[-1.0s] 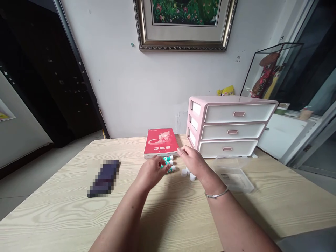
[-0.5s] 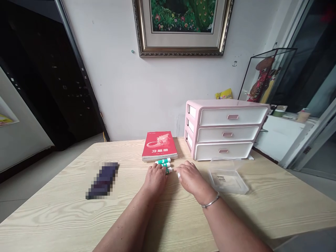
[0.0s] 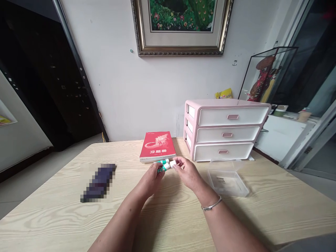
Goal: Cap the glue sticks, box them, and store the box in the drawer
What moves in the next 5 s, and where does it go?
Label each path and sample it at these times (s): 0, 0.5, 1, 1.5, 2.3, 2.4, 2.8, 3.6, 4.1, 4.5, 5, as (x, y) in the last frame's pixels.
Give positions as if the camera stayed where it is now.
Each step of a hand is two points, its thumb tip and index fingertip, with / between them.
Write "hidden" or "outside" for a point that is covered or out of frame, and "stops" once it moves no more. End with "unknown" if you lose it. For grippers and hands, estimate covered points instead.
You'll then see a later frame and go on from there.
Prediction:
green and white glue stick: (164, 168) (164, 169) (162, 173) (158, 177) (153, 178) (155, 176) (162, 179) (173, 195) (223, 178) (222, 178) (220, 177)
green and white glue stick: (161, 167) (161, 167) (161, 167) (161, 167) (161, 167) (161, 167) (161, 167) (161, 167) (161, 167) (161, 168) (164, 174)
white glue stick cap: (173, 164) (170, 165) (168, 169) (164, 169) (154, 170) (157, 169) hidden hidden hidden hidden (228, 177)
left hand: (163, 171)/(164, 169) (165, 173)/(166, 172) (166, 176)/(168, 174) (162, 166)/(162, 178) (154, 165)/(155, 178) (157, 164)/(158, 178) (162, 166)/(167, 181) (177, 181)/(178, 182) (163, 171)/(164, 175) (159, 174)/(160, 166) (160, 177)/(162, 171)
right hand: (174, 166)/(172, 161) (172, 167)/(169, 161) (168, 170)/(166, 165) (175, 161)/(171, 159) (177, 160)/(172, 162) (170, 166)/(168, 162) (163, 171)/(163, 172) (183, 190)/(174, 181) (231, 182)/(229, 181) (214, 174)/(209, 175) (187, 183)/(187, 180)

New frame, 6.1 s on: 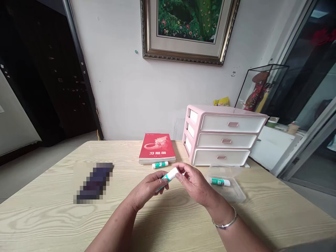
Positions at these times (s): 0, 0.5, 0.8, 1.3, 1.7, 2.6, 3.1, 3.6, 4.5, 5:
green and white glue stick: (166, 178) (170, 184) (171, 182) (166, 176) (153, 180) (195, 184) (220, 187) stops
green and white glue stick: (160, 165) (160, 165) (160, 165) (160, 165) (160, 165) (160, 165) (160, 165) (161, 165) (164, 170) (173, 175)
white glue stick cap: (174, 172) (175, 181) (177, 179) (171, 172) (155, 172) (209, 182) (230, 187) stops
white glue stick cap: (184, 178) (184, 178) (184, 178) (184, 178) (184, 178) (184, 178) (184, 178) (184, 178) (180, 172) (181, 171)
left hand: (168, 180)/(170, 184) (172, 186)/(170, 194) (173, 185)/(174, 187) (168, 176)/(169, 179) (156, 165)/(157, 180) (175, 179)/(176, 175) (172, 176)/(174, 181) (158, 174)/(159, 167) (162, 173)/(164, 171) (173, 180)/(176, 180)
right hand: (177, 173)/(172, 166) (177, 183)/(175, 181) (175, 177)/(175, 179) (176, 165)/(173, 169) (177, 174)/(173, 178) (201, 179)/(201, 179) (227, 191)/(222, 185) (190, 179)/(186, 172) (180, 174)/(178, 166) (183, 171)/(180, 165)

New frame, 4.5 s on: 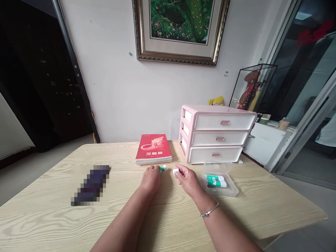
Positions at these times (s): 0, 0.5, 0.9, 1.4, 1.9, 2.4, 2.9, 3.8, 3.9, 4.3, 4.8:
green and white glue stick: (161, 169) (168, 174) (167, 178) (167, 181) (167, 177) (153, 179) (164, 184) (214, 183) (215, 182) hidden hidden
white glue stick cap: (176, 171) (176, 170) (173, 175) (173, 178) (172, 173) (155, 170) (168, 176) hidden hidden hidden hidden
left hand: (159, 173)/(161, 170) (168, 179)/(171, 179) (170, 182)/(169, 186) (170, 182)/(170, 189) (171, 180)/(171, 182) (155, 163)/(156, 180) (164, 169)/(166, 184) (175, 180)/(177, 182) (175, 180)/(176, 183) (171, 179)/(172, 184) (183, 190)/(181, 190)
right hand: (176, 172)/(174, 165) (178, 169)/(175, 164) (175, 176)/(171, 169) (173, 174)/(172, 175) (178, 167)/(173, 173) (176, 170)/(171, 173) (171, 176)/(168, 173) (221, 188)/(214, 181) (222, 186)/(214, 181) (221, 166)/(217, 155) (228, 196)/(217, 184)

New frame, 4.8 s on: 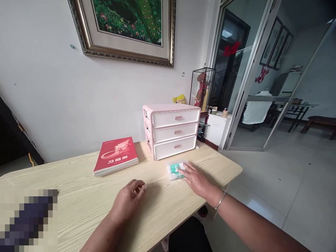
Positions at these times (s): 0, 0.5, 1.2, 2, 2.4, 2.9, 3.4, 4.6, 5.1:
clear plastic box with hinged lid: (178, 171) (181, 171) (180, 169) (180, 169) (180, 171) (180, 173) (177, 174) (184, 148) (180, 150)
white drawer with pink handle: (177, 147) (177, 147) (177, 147) (177, 147) (177, 147) (177, 147) (176, 147) (188, 162) (189, 162)
left hand: (146, 186)/(147, 187) (178, 174)/(174, 163) (177, 177)/(176, 165) (177, 179)/(176, 166) (175, 182)/(176, 166) (175, 183)/(174, 168) (174, 188)/(172, 167) (181, 154)/(177, 143) (180, 153)/(177, 148)
right hand: (186, 177)/(178, 170) (187, 178)/(178, 170) (187, 174)/(181, 164) (188, 177)/(181, 164) (188, 179)/(180, 166) (180, 147)/(177, 149) (177, 148)/(176, 150) (187, 160)/(185, 163) (188, 159)/(185, 163)

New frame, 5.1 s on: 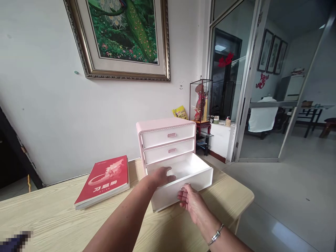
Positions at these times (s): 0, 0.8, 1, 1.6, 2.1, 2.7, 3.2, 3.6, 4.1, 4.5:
white drawer with pink handle: (184, 188) (172, 165) stops
left hand: (174, 177)/(172, 169) (110, 217)/(114, 216) (110, 216)/(115, 216) (107, 217)/(112, 218) (95, 223)/(101, 205) outside (18, 206)/(19, 164) (11, 212)/(5, 166) (2, 220)/outside (7, 220)/outside
right hand: (184, 183)/(181, 188) (171, 163)/(170, 166) stops

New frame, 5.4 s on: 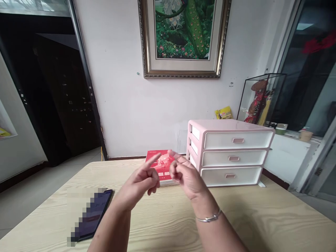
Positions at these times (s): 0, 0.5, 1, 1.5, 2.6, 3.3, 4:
clear plastic box with hinged lid: hidden hidden hidden (223, 183) (225, 179) (221, 206) outside
white drawer with pink handle: (230, 176) (230, 176) (230, 177) (250, 198) (252, 203) stops
left hand: (156, 182)/(158, 157) (164, 213)/(167, 203) (164, 214)/(168, 210) (165, 215)/(169, 212) (164, 215)/(169, 212) (164, 214)/(169, 212) (188, 240)/(185, 213)
right hand: (175, 171)/(170, 155) (217, 177)/(216, 179) (227, 172)/(225, 174) (245, 197)/(246, 202) (220, 175)/(222, 169) unknown

